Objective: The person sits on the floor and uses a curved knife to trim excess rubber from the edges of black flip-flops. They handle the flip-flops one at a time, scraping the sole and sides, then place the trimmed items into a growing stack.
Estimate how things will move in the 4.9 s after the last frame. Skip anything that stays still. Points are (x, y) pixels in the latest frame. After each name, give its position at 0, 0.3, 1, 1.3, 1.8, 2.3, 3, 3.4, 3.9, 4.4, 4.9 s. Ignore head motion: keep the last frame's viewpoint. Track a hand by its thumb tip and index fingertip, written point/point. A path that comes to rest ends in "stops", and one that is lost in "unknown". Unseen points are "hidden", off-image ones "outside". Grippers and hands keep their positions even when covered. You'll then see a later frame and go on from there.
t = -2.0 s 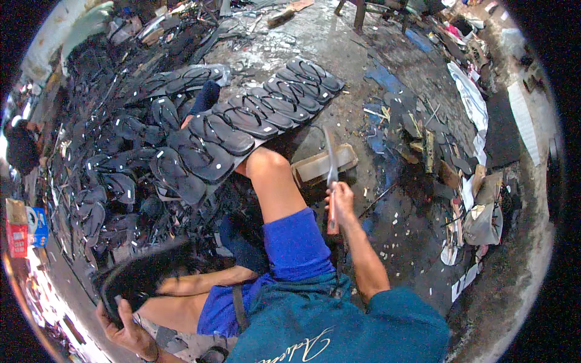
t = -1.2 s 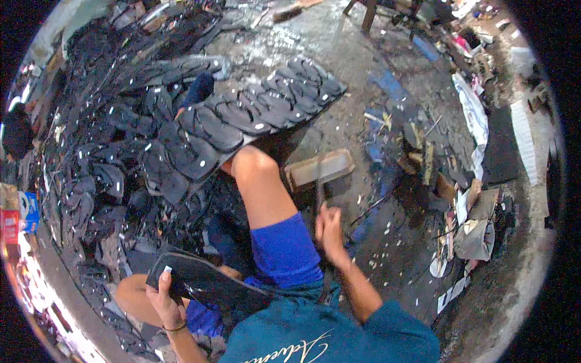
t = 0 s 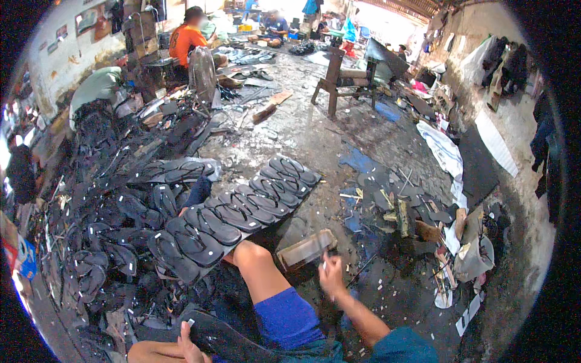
curved knife with orange handle: (323, 252) (307, 275) outside (179, 345) outside outside (173, 310) (202, 303) (221, 344) (217, 355) (177, 340)
black flip-flop: (227, 339) (229, 339) outside outside outside outside outside (163, 332) (186, 346) (189, 353) (185, 357)
left hand: (185, 325)/(189, 320) (189, 324)/(186, 322) (147, 361)/(156, 352) (165, 356)/(160, 347) outside/(168, 359) outside outside (169, 341)/(171, 333) (196, 356)/(198, 348) outside/(207, 361) outside/(203, 362)
right hand: (321, 270)/(324, 257) (317, 294)/(317, 281) outside/(258, 362) (228, 353)/(219, 344) (282, 359)/(270, 350) outside/(264, 358) (212, 356)/(211, 346) (250, 333)/(243, 320) (267, 356)/(261, 346) (256, 361)/(248, 351) (211, 345)/(197, 334)

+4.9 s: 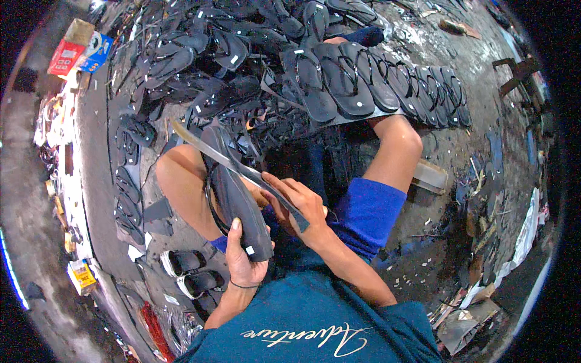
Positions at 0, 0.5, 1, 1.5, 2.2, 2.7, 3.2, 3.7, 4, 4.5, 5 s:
curved knife with orange handle: (238, 169) (251, 87) (263, 221) (240, 205) (236, 119) (305, 212) (263, 219) (369, 149) (357, 141) (329, 113) (324, 100)
black flip-flop: (234, 195) (265, 219) (241, 242) (244, 254) (218, 190) (228, 167) (224, 200) (162, 53) (178, 60) stops
black flip-flop: (310, 85) (310, 85) (310, 85) (310, 85) (310, 85) (310, 85) (310, 85) (310, 85) (307, 74) (306, 87) (318, 101)
left hand: (233, 219)/(251, 213) (254, 226)/(245, 192) (186, 189)/(202, 181) (228, 215)/(234, 202) (248, 286)/(264, 257) (226, 161)/(253, 152) (240, 212)/(258, 207) (286, 85)/(293, 93) (321, 81)/(327, 92) (310, 95)/(321, 107) (321, 107)/(333, 116)
right hand: (275, 196)/(270, 175) (264, 165)/(266, 154) (304, 245)/(306, 225) (315, 228)/(312, 199) (301, 195)/(281, 165) (337, 247)/(344, 229) (308, 251)/(310, 235) (355, 203)/(362, 186) (350, 200)/(357, 183) (335, 158)/(339, 156) (318, 146)/(323, 128)

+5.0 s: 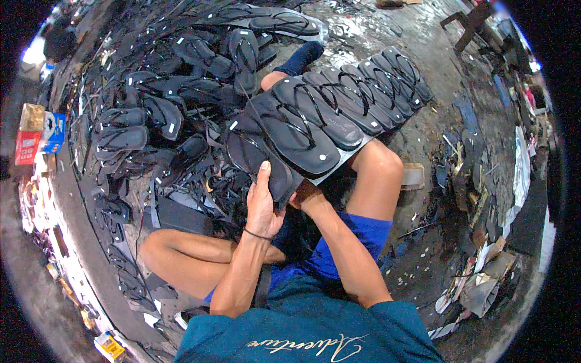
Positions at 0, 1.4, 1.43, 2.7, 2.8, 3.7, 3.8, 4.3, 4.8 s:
curved knife with orange handle: (271, 141) (230, 273) (226, 268) (237, 288) (220, 277) (272, 306) (269, 314) (239, 325) (214, 228)
black flip-flop: (259, 159) (203, 262) (204, 263) (223, 311) (225, 312) (228, 335) (236, 336) (260, 334) (205, 302)
left hand: (264, 163)/(279, 167) (208, 284)/(228, 278) (208, 284)/(229, 278) (174, 278)/(172, 266) (180, 279)/(177, 266) (234, 327)/(224, 310) (248, 333)/(237, 319) (282, 343)/(267, 329) outside/(262, 343)
right hand: (278, 190)/(278, 170) (280, 289)/(273, 274) (276, 285)/(269, 270) (289, 302)/(286, 290) (279, 295)/(275, 282) (326, 308)/(322, 293) (330, 316)/(323, 300) (306, 332)/(296, 309) (293, 298)/(270, 266)

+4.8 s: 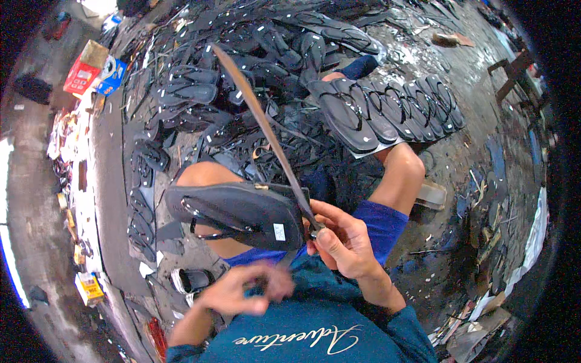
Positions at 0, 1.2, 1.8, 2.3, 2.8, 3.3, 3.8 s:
curved knife with orange handle: (276, 150) (294, 145) (280, 245) (260, 243) (235, 228) (265, 147) (288, 230)
black flip-flop: (238, 215) (272, 229) (247, 253) (259, 273) (265, 263) (245, 188) (249, 208)
left hand: (247, 306)/(268, 286) (272, 262)/(272, 247) (205, 206)/(220, 201) (238, 242)/(250, 230) (271, 254)/(274, 229) (232, 196)/(262, 182) (261, 222)/(275, 217)
right hand: (320, 234)/(308, 202) (300, 202)/(303, 189) (319, 269)/(321, 254) (323, 268)/(325, 248) (291, 239)/(285, 215) (313, 222)/(313, 188) (325, 271)/(329, 254)

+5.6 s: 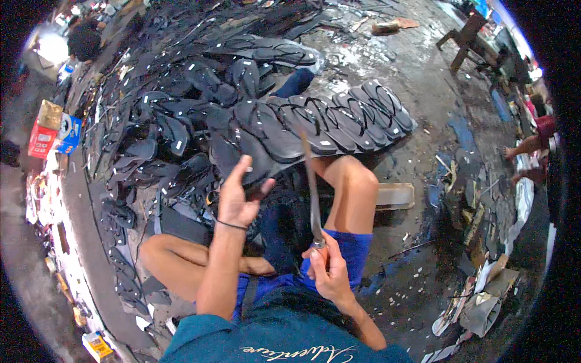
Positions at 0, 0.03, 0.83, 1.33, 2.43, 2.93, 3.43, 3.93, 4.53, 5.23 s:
curved knife with orange handle: (313, 200) (304, 196) (257, 161) (251, 160) (224, 287) (177, 237) (249, 304) (201, 304) (216, 213) (220, 269)
black flip-flop: (236, 150) (232, 148) (238, 169) (238, 174) (200, 294) (215, 302) (209, 322) (233, 336) (191, 263) (203, 269)
left hand: (249, 159)/(256, 159) (242, 159)/(249, 159) (242, 185)/(249, 182) (238, 188)/(245, 186) (150, 270)/(161, 261) (175, 276)/(174, 255) (200, 310)/(196, 284) (250, 340)/(246, 315) (186, 280)/(201, 255) (207, 287)/(212, 273)
right hand: (315, 253)/(318, 234) (309, 252)/(312, 233) (279, 197)/(288, 199) (251, 181)/(256, 171) (273, 305)/(268, 291) (224, 260)/(217, 245) (301, 318)/(296, 303) (261, 315)/(245, 296) (264, 289)/(254, 255) (264, 296)/(260, 282)

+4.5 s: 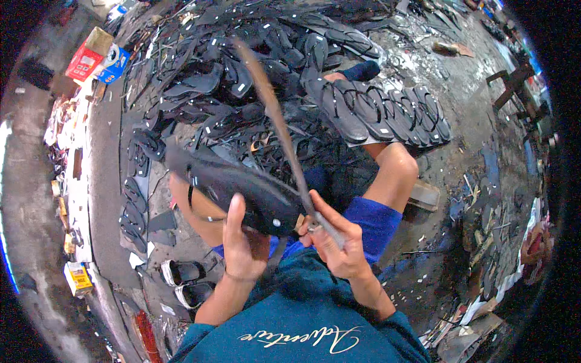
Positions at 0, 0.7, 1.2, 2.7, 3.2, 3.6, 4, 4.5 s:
curved knife with orange handle: (286, 145) (262, 208) (248, 213) (245, 221) (208, 185) (337, 125) (295, 213) (258, 230)
black flip-flop: (238, 191) (239, 207) (231, 210) (224, 246) (239, 246) (211, 142) (232, 174) (227, 206)
left hand: (231, 204)/(250, 187) (239, 225)/(246, 213) (230, 233)/(240, 224) (213, 211)/(218, 208) (239, 229)/(245, 201) (219, 173)/(231, 159) (242, 179)/(253, 173) (252, 236)/(253, 225)
right hand: (307, 233)/(309, 195) (298, 245)/(298, 231) (292, 244)/(289, 228) (298, 246)/(301, 224) (258, 199)/(257, 185) (355, 192)/(351, 177) (329, 259)/(335, 243) (302, 265)/(305, 249)

